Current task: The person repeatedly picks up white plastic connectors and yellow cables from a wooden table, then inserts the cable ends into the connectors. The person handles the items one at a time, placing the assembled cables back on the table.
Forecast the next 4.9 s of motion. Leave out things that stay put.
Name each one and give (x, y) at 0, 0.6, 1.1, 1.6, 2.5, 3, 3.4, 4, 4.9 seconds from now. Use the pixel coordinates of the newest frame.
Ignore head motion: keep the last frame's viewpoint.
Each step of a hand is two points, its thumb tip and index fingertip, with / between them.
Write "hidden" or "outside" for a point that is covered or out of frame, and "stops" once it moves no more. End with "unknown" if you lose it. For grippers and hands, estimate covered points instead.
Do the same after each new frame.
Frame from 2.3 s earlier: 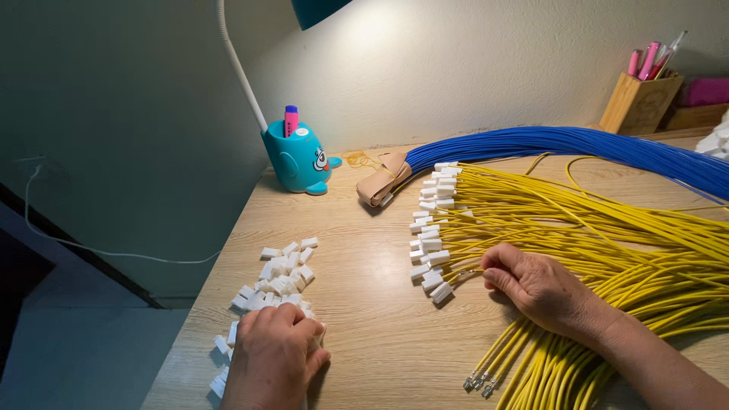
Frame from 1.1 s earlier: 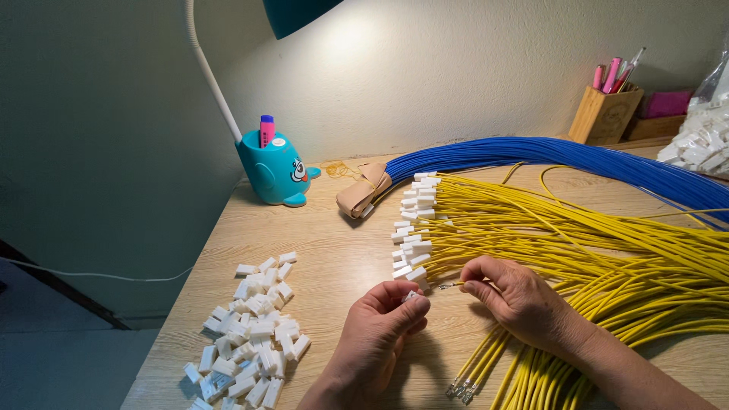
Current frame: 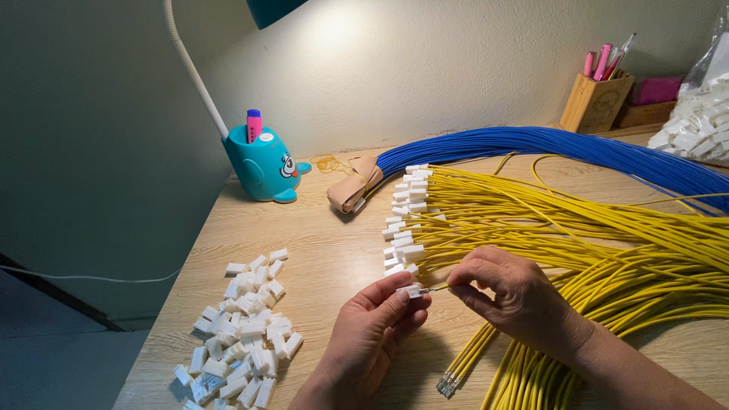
white plastic connector: (411, 292) (425, 291) (426, 286) (429, 290) (430, 289) (398, 276) (412, 280) (413, 284) (426, 289)
yellow cable: (443, 288) (441, 288) (439, 286) (442, 289) (441, 289) (456, 267) (440, 280) (439, 283) (438, 289)
left hand: (411, 291)/(412, 279) (422, 294)/(420, 282) (422, 288)/(423, 279) (426, 291)/(425, 284) (427, 291)/(425, 282) (394, 282)/(393, 273) (409, 282)/(413, 274) (408, 286)/(411, 276) (422, 292)/(424, 282)
right hand: (450, 287)/(451, 286) (449, 288)/(442, 282) (447, 285)/(441, 283) (443, 289)/(444, 286) (443, 291)/(441, 285) (467, 269)/(462, 269) (450, 281)/(447, 276) (448, 285)/(445, 280) (442, 290)/(441, 286)

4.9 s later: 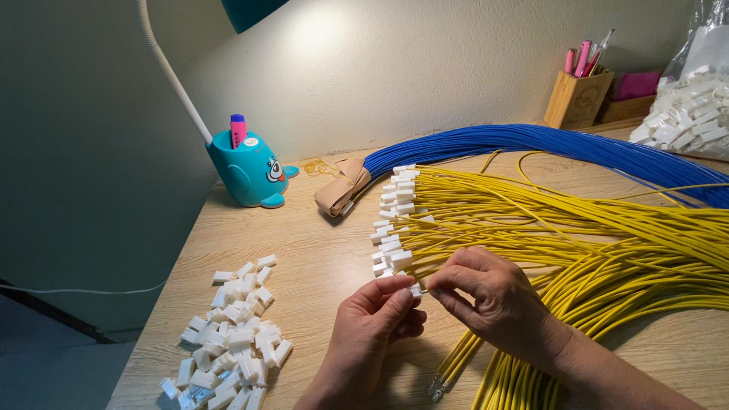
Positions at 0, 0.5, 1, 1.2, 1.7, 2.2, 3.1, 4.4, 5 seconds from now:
white plastic connector: (416, 290) (416, 293) (416, 290) (417, 294) (414, 290) (413, 296) (403, 295) (391, 302) (391, 302)
left hand: (411, 293)/(413, 283) (412, 295)/(414, 286) (412, 292)/(414, 284) (412, 292)/(415, 287) (413, 290)/(412, 283) (416, 293)/(417, 289) (409, 291)/(408, 285) (291, 342)/(286, 339) (385, 289)/(392, 278)
right hand: (430, 291)/(429, 287) (428, 293)/(429, 292) (429, 291)/(433, 292) (428, 293)/(430, 292) (430, 290)/(432, 291) (426, 298)/(427, 294) (435, 302)/(429, 289) (441, 274)/(437, 277) (436, 283)/(425, 277)

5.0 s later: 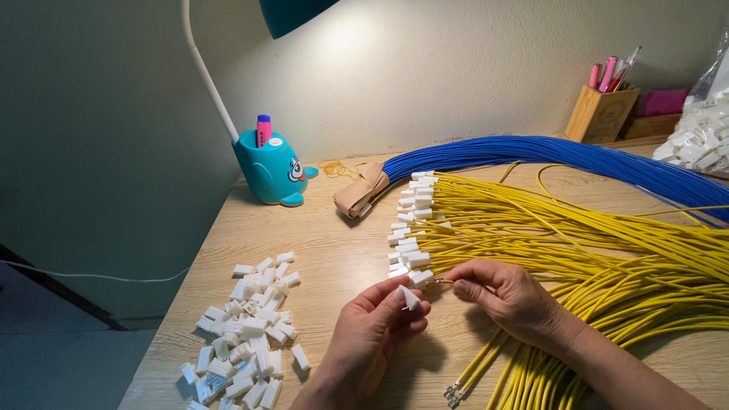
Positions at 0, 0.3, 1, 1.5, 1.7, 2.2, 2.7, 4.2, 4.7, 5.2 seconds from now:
white plastic connector: (409, 298) (408, 291) (407, 287) (419, 286) (424, 284) (413, 285) (415, 286) (436, 290) (416, 320) (416, 320)
yellow cable: (449, 281) (447, 292) (449, 283) (444, 272) (445, 258) (446, 288) (448, 285) (445, 293) (441, 301) (441, 301)
left hand: (403, 290)/(410, 279) (402, 288)/(403, 284) (407, 290)/(411, 290) (414, 290)/(414, 288) (427, 281)/(421, 281) (409, 282)/(415, 279) (410, 283)/(417, 279) (427, 286)/(426, 290) (316, 321)/(330, 290) (304, 360)/(307, 355)
right hand: (454, 287)/(443, 281) (455, 296)/(449, 290) (459, 289)/(452, 283) (451, 274)/(446, 279) (452, 264)/(450, 274) (455, 292)/(450, 285) (457, 287)/(456, 283) (446, 293)/(451, 294) (457, 307)/(449, 295) (485, 367)/(481, 362)

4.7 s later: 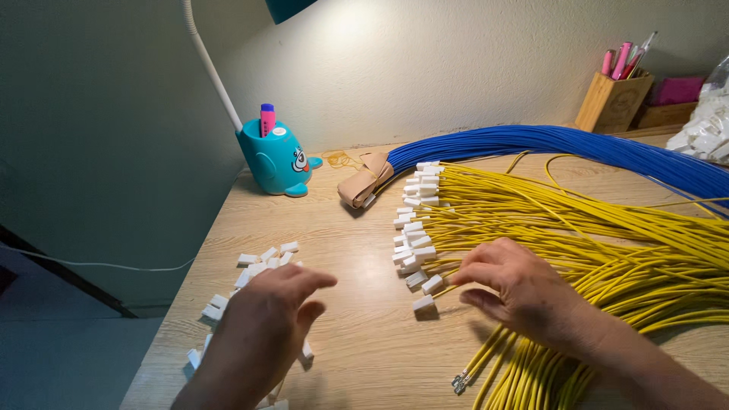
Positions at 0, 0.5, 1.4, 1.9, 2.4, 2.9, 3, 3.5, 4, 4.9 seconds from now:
white plastic connector: (308, 350) (310, 345) (418, 304) (420, 301) (423, 302) (430, 300) (429, 301) (434, 303) (430, 326) (430, 326)
yellow cable: hidden (483, 358) (456, 293) (453, 300) (450, 301) (443, 303) (442, 302) (443, 306) (450, 313) (450, 313)
yellow cable: hidden hidden hidden hidden hidden hidden hidden (478, 367) (478, 367) (460, 303)
left hand: (320, 311)/(334, 281) (309, 349)/(311, 344) (409, 291)/(410, 291) (412, 296)/(415, 291) (412, 297)/(415, 294) (423, 297)/(420, 297) (422, 298)/(419, 296) (428, 299)/(422, 297) (316, 295)/(320, 272) (378, 296)/(385, 293)
right hand: (461, 299)/(454, 286) (489, 359)/(485, 353) (467, 293)/(465, 294) (464, 302)/(463, 301) (459, 304)/(458, 304) (448, 304)/(454, 304) (447, 302)/(455, 306) (440, 310)/(445, 307) (448, 301)/(447, 289) (467, 312)/(478, 319)

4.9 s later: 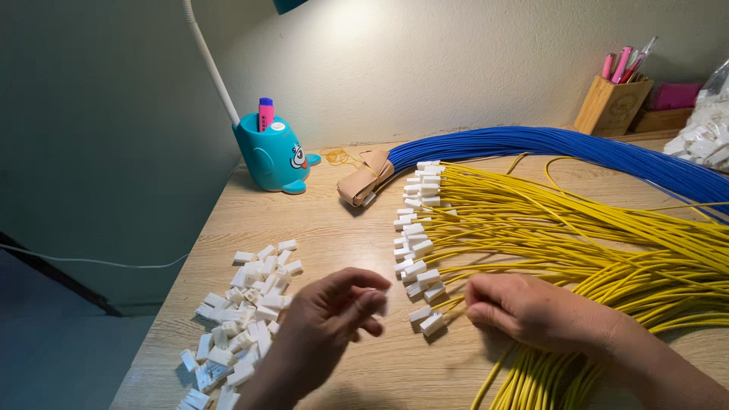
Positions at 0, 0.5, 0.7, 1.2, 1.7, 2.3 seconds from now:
yellow cable: (465, 304) (458, 272) (455, 278) (456, 277) (454, 294) (447, 299)
left hand: (381, 295)/(388, 293) (421, 319)/(418, 293) (423, 312)/(418, 292) (421, 315)/(416, 283) (403, 291)/(399, 281) (410, 295)/(410, 293)
right hand: (469, 313)/(480, 320) (467, 280)/(473, 284) (464, 283)/(470, 289) (467, 284)/(459, 279) (464, 296)/(459, 293) (455, 301)/(458, 302)

